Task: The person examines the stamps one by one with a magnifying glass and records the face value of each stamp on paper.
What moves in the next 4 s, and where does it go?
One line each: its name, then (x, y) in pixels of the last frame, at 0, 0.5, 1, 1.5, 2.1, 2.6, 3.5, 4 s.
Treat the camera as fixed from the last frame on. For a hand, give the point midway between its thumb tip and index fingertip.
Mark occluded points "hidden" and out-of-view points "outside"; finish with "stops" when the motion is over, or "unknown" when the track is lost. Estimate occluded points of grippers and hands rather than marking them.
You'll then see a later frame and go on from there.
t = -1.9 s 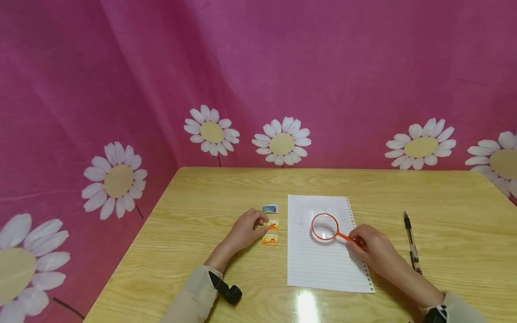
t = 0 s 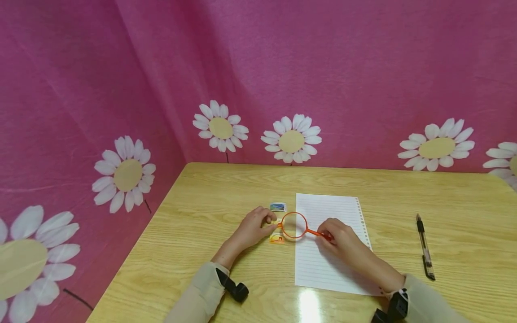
orange magnifying glass: (301, 228) (297, 226) (296, 226) (297, 226) (296, 226) (297, 226) (307, 225) (320, 226)
right hand: (319, 232) (314, 231) (313, 230) (313, 230) (313, 230) (314, 230) (324, 230) (337, 232)

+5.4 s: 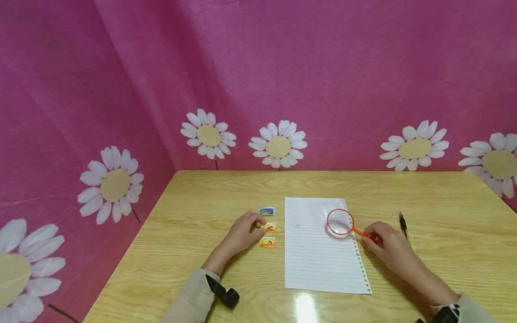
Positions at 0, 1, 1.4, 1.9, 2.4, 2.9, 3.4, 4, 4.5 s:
orange magnifying glass: (347, 226) (369, 225) (374, 221) (375, 222) (376, 224) (373, 225) stops
left hand: (268, 225) (268, 225) (269, 225) (269, 225) (268, 225) (268, 225) (268, 225) (271, 224) (278, 231)
right hand: (362, 234) (383, 236) (384, 234) (386, 234) (386, 235) (382, 242) (378, 245) (387, 231) (394, 224)

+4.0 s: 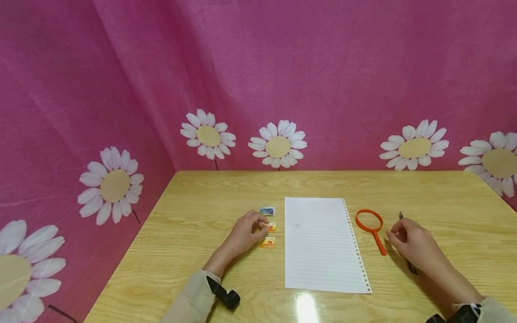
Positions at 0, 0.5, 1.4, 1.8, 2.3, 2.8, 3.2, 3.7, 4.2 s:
black pen: (410, 264) (410, 264) (410, 245) (409, 244) (422, 244) (415, 243) (417, 243) (418, 206) (384, 219)
left hand: (271, 224) (278, 231) (287, 257) (292, 266) stops
right hand: (387, 231) (394, 223) (396, 218) (395, 218) (401, 216) (411, 220) (415, 223) (385, 217) (352, 220)

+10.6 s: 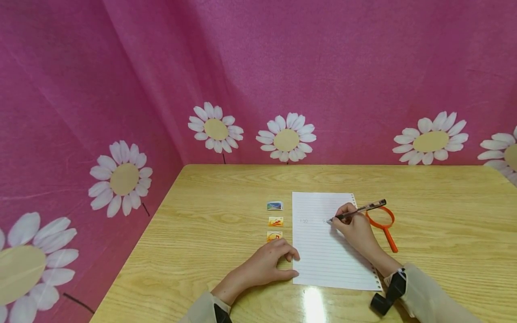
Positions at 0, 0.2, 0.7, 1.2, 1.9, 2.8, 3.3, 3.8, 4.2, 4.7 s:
black pen: (357, 212) (357, 212) (359, 211) (361, 211) (369, 214) (399, 218) (418, 220) (443, 224) (450, 225) (454, 221)
right hand: (336, 217) (335, 216) (336, 215) (336, 214) (342, 215) (365, 215) (382, 215) (405, 217) (412, 216) (416, 207)

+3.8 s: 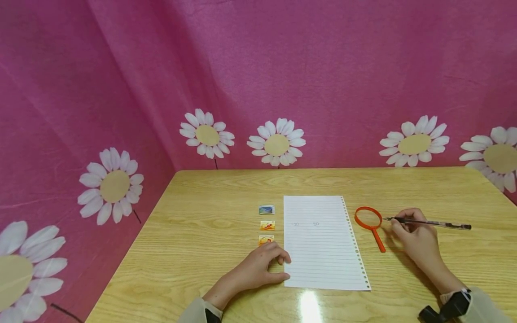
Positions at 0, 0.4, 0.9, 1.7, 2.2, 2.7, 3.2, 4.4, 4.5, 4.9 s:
black pen: (427, 223) (434, 224) (437, 220) (431, 223) (422, 226) (411, 230) (403, 233) stops
left hand: (292, 265) (292, 265) (292, 265) (292, 265) (292, 265) (291, 265) (291, 265) (288, 252) (285, 249) (275, 232)
right hand: (392, 217) (398, 216) (402, 207) (404, 205) (415, 201) (399, 202) (387, 208) (395, 208) (393, 211) (389, 218)

